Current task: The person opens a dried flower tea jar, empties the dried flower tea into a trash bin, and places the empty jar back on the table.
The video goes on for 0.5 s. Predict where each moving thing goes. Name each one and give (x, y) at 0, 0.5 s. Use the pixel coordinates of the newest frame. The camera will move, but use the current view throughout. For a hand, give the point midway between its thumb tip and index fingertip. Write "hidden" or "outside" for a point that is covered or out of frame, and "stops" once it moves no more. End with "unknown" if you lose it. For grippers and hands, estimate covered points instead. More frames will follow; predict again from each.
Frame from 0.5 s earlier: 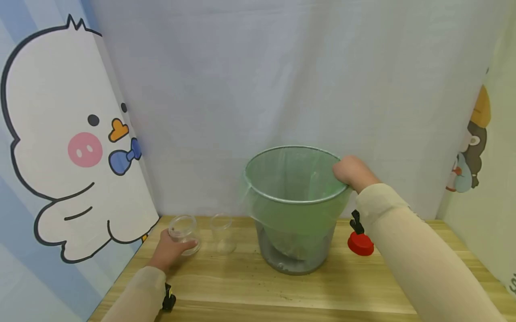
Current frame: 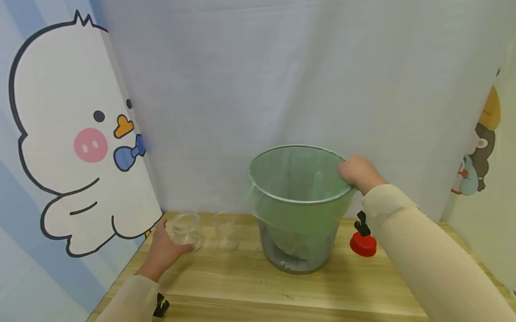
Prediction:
left hand: (182, 227) (197, 226)

